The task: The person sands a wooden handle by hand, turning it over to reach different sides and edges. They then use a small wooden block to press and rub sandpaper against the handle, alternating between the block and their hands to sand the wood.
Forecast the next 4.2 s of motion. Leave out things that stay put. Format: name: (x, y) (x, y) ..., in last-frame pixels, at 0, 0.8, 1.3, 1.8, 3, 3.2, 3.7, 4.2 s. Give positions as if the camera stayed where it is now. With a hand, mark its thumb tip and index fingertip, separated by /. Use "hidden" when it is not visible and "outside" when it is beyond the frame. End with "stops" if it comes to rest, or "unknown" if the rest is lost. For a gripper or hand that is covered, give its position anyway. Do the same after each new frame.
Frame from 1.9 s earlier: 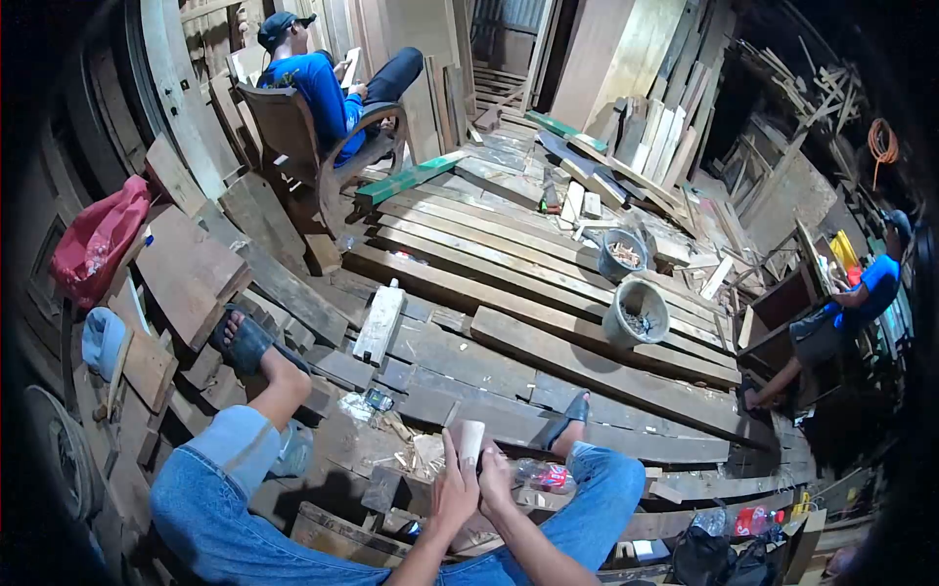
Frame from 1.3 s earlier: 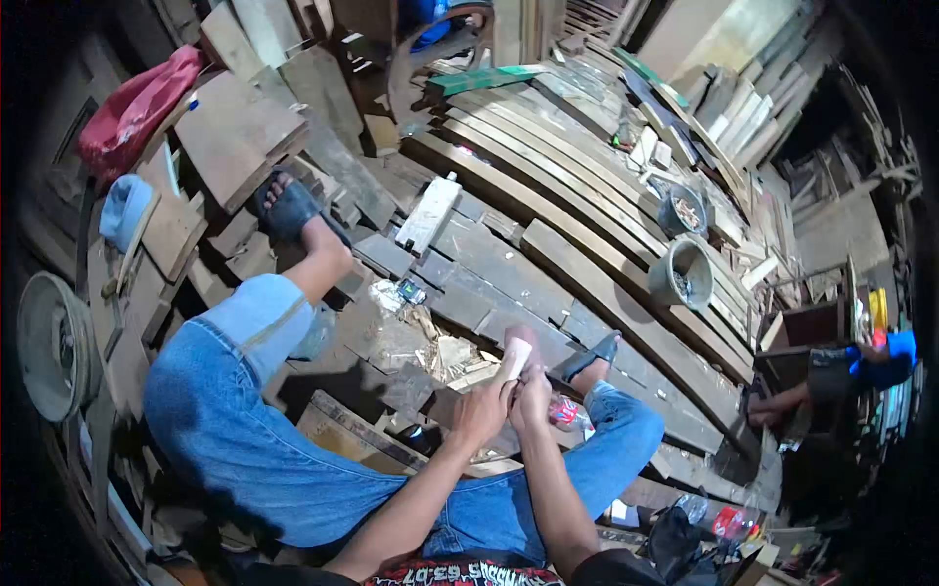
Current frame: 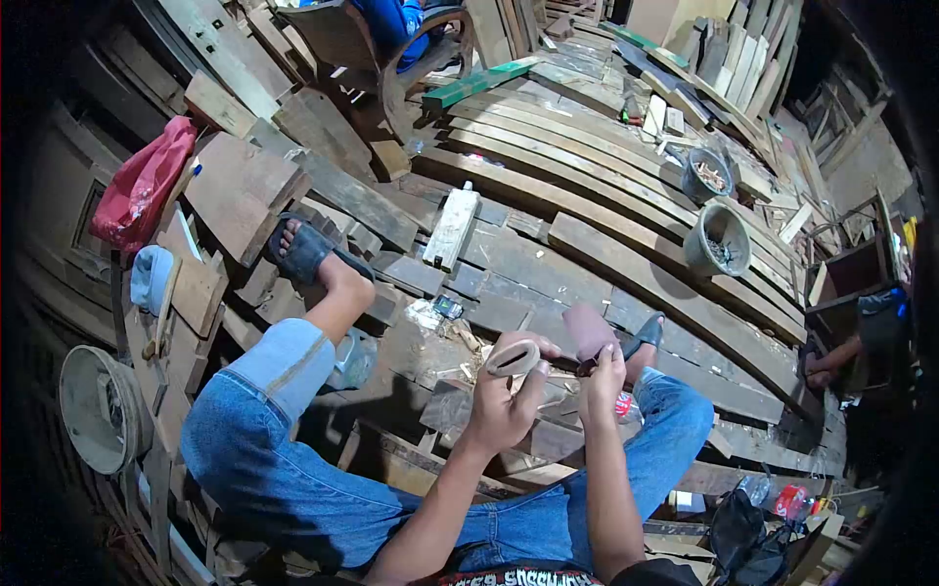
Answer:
pale carved wooden handle: (512, 362) (489, 394) (518, 386) (504, 372) (502, 339) (506, 340) (516, 348) (514, 364)
folded reddish-brown sandpaper: (590, 331) (576, 333) (566, 333) (555, 335) (571, 325) (561, 333) (562, 354) (552, 356)
left hand: (541, 362)/(548, 347) (529, 380)/(532, 368) (526, 381)/(528, 369) (526, 380)/(523, 375) (512, 341)/(498, 321) (521, 344)/(507, 320) (529, 347)/(523, 332) (522, 352)/(512, 324)
right hand: (610, 342)/(601, 332) (597, 342)/(587, 337) (587, 339)/(577, 343) (577, 339)/(567, 343) (595, 337)/(583, 333) (583, 344)/(573, 331) (554, 356)/(558, 337) (546, 359)/(546, 338)

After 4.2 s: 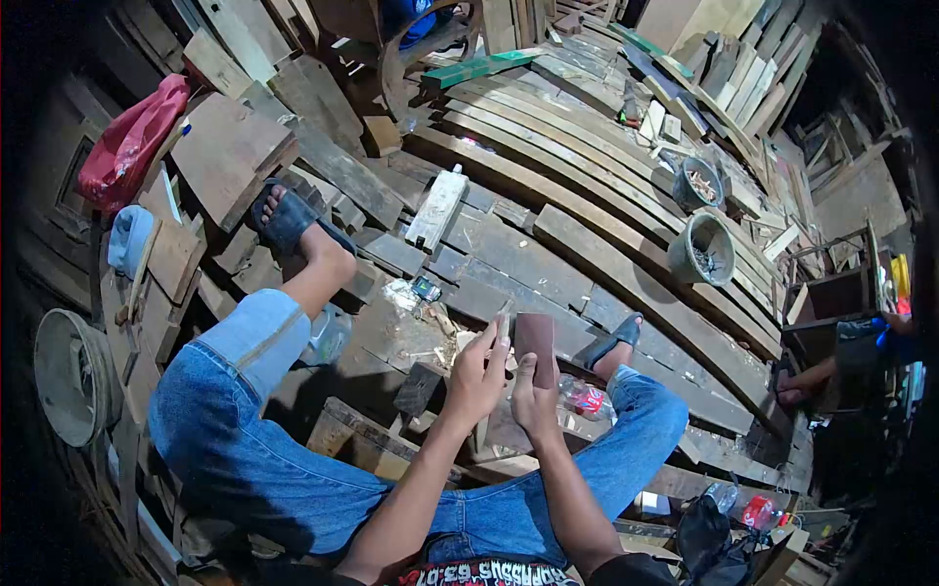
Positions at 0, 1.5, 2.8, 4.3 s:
pale carved wooden handle: (496, 352) (506, 378) (495, 390) (497, 394)
left hand: (506, 340)/(496, 311) (512, 356)/(520, 360) (505, 344)/(510, 349) (516, 353)/(512, 366)
right hand: (530, 350)/(530, 328) (526, 355)/(520, 352) (523, 346)/(507, 348) (531, 347)/(506, 368)

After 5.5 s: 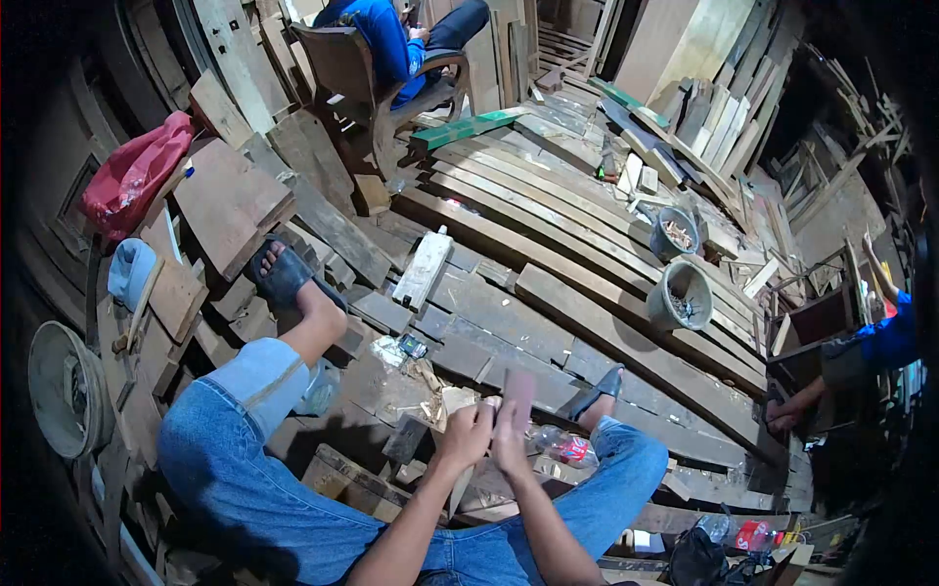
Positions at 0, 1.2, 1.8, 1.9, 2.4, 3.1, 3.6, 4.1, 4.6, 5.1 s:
pale carved wooden handle: (472, 447) (460, 445) (459, 449) (471, 454) (450, 451) (459, 448) (455, 451) (471, 450) (474, 452) (451, 451)
folded reddish-brown sandpaper: (518, 397) (494, 412) (493, 414) (514, 395) (485, 418) (498, 403) (487, 420) (518, 401) (521, 396) (479, 424)
left hand: (488, 401)/(487, 419) (471, 391)/(473, 411) (475, 391)/(475, 413) (487, 398)/(485, 417) (466, 387)/(468, 408) (468, 389)/(472, 412) (470, 385)/(476, 407) (490, 387)/(491, 410) (491, 393)/(487, 419) (461, 378)/(470, 401)
right hand: (502, 404)/(486, 422) (487, 419)/(481, 406) (492, 415)/(490, 403) (493, 414)/(488, 408) (481, 424)/(489, 399) (490, 409)/(480, 407) (485, 417)/(487, 398) (501, 415)/(508, 391) (497, 423)/(505, 392) (474, 432)/(487, 396)

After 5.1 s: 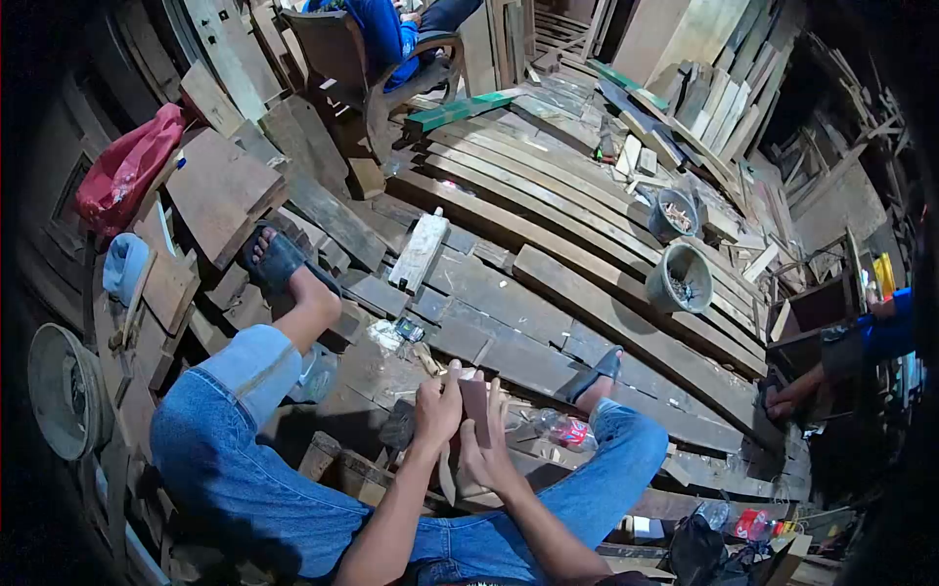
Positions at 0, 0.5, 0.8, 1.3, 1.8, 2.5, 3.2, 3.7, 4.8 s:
pale carved wooden handle: (446, 437) (457, 442) (451, 437) (467, 450) (453, 436) (537, 429) (515, 420) (552, 415) (485, 368)
folded reddish-brown sandpaper: (474, 409) (486, 406) (476, 408) (505, 386) (496, 390) (564, 385) (527, 377) (581, 383) (535, 361)
left hand: (455, 361)/(465, 385) (465, 373)/(475, 395) (459, 368)/(467, 396) (469, 382)/(475, 406) (468, 371)/(477, 375) (557, 452)/(535, 397) (551, 450)/(524, 389) (538, 431)/(536, 414) (494, 391)/(500, 386)
right hand: (469, 417)/(482, 379) (478, 417)/(491, 380) (466, 421)/(483, 383) (478, 405)/(502, 368) (469, 401)/(487, 375) (571, 391)/(549, 398) (558, 392)/(527, 391) (602, 390)/(580, 383) (551, 372)/(538, 362)

